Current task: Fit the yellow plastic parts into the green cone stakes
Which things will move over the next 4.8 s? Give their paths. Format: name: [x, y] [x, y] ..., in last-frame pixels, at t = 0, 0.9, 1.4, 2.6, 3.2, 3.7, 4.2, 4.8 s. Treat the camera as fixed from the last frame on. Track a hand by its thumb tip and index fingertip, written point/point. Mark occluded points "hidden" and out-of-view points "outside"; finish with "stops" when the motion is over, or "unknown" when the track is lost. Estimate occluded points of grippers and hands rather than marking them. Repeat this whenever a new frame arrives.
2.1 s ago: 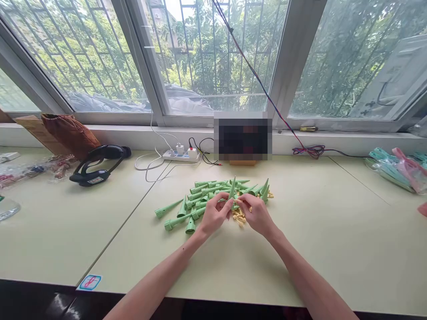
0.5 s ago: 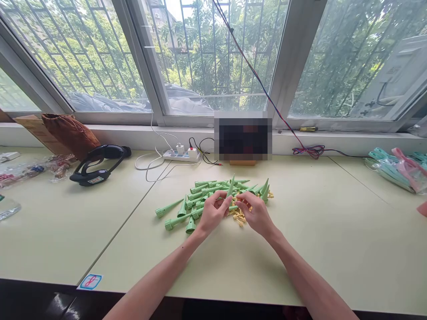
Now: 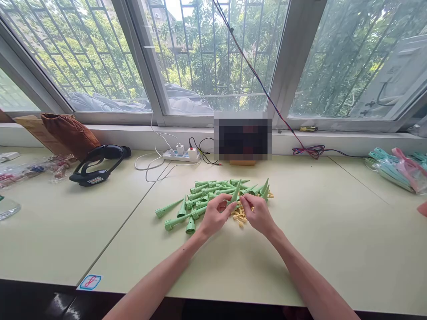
left hand: [238, 204]/[236, 203] [233, 197]/[232, 200] [234, 200]/[233, 201] [232, 196]/[231, 198] [232, 199]/[232, 200] [236, 203]/[236, 200] [238, 204]/[237, 201] [233, 198]/[233, 201]
right hand: [241, 198]/[249, 210] [237, 201]/[235, 198] [238, 200]/[239, 209] [237, 202]/[235, 199] [238, 201]/[238, 207] [240, 199]/[248, 211] [241, 197]/[249, 210] [237, 201]/[236, 201]

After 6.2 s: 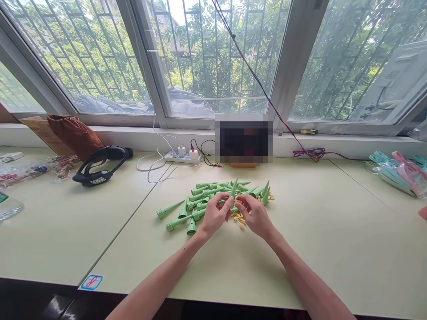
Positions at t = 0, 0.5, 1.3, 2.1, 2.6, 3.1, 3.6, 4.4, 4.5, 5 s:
left hand: [234, 199]/[233, 201] [232, 197]/[232, 203] [237, 203]/[237, 203] [240, 205]/[243, 204] [233, 198]/[233, 206] [233, 199]/[233, 207] [235, 202]/[238, 207] [234, 199]/[236, 201] [233, 197]/[233, 201] [231, 197]/[232, 204]
right hand: [237, 203]/[236, 203] [237, 205]/[237, 205] [241, 201]/[247, 212] [242, 197]/[249, 210] [238, 203]/[236, 200] [239, 203]/[239, 209] [240, 201]/[246, 213] [238, 201]/[238, 204] [236, 204]/[238, 202] [237, 204]/[238, 210]

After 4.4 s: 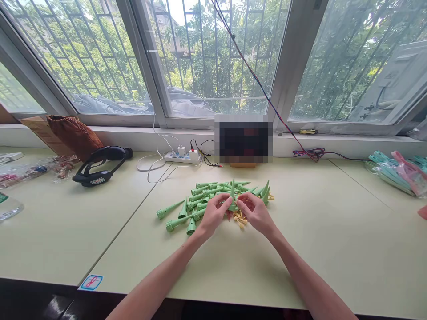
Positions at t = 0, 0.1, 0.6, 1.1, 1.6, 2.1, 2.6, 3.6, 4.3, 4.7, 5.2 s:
left hand: [234, 199]/[236, 201] [232, 197]/[233, 201] [231, 197]/[232, 204] [235, 200]/[236, 202] [237, 205]/[238, 201] [238, 207]/[241, 204] [234, 199]/[234, 202] [233, 199]/[233, 200] [236, 203]/[236, 198] [237, 205]/[238, 199] [236, 201]/[236, 205]
right hand: [237, 201]/[238, 204] [236, 204]/[237, 202] [237, 204]/[238, 209] [239, 203]/[243, 212] [240, 201]/[246, 211] [241, 200]/[250, 212] [239, 200]/[239, 203] [239, 203]/[241, 210] stops

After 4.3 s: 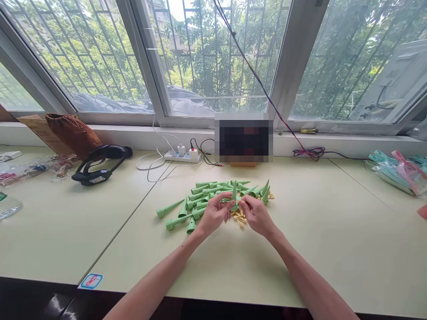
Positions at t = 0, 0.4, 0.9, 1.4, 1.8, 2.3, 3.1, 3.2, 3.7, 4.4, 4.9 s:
right hand: [240, 202]/[245, 211] [241, 201]/[246, 211] [238, 201]/[242, 211] [236, 204]/[235, 203] [237, 202]/[238, 207] [238, 202]/[243, 212] [241, 200]/[250, 212] [241, 201]/[250, 212] [242, 200]/[250, 212] [242, 199]/[251, 212] [238, 201]/[236, 198]

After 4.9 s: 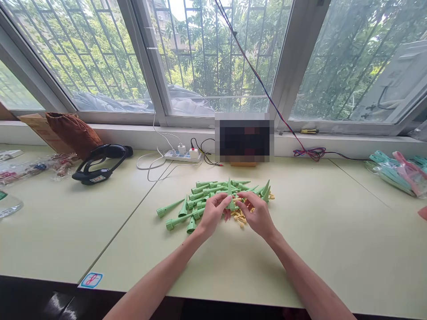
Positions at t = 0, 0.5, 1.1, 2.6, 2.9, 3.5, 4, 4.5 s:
left hand: [232, 197]/[233, 203] [232, 197]/[233, 205] [233, 197]/[235, 204] [238, 204]/[238, 202] [236, 199]/[235, 200] [233, 196]/[233, 202] [234, 198]/[233, 203] [237, 203]/[239, 204]
right hand: [239, 201]/[236, 198] [238, 202]/[235, 205] [239, 201]/[241, 210] [240, 201]/[248, 211] [239, 201]/[238, 201] [237, 203]/[236, 203] [238, 203]/[239, 208] [242, 201]/[248, 212]

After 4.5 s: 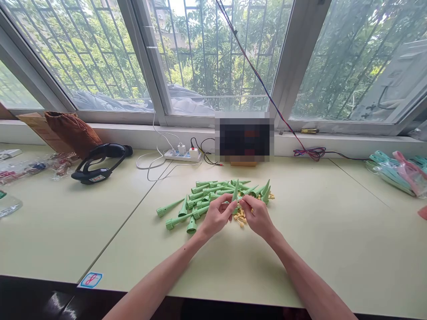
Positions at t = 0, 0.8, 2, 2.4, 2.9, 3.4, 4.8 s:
green cone stake: [235, 196] [239, 203] [232, 196] [233, 196] [235, 196] [237, 199] [235, 196]
left hand: [237, 202]/[239, 203] [239, 210]/[242, 206] [232, 196]/[234, 200] [234, 198]/[238, 194] [237, 203]/[240, 195] [238, 205]/[241, 199] [238, 202]/[240, 199]
right hand: [242, 200]/[248, 212] [242, 201]/[250, 213] [239, 200]/[236, 203] [240, 200]/[238, 204] [239, 200]/[243, 210] stops

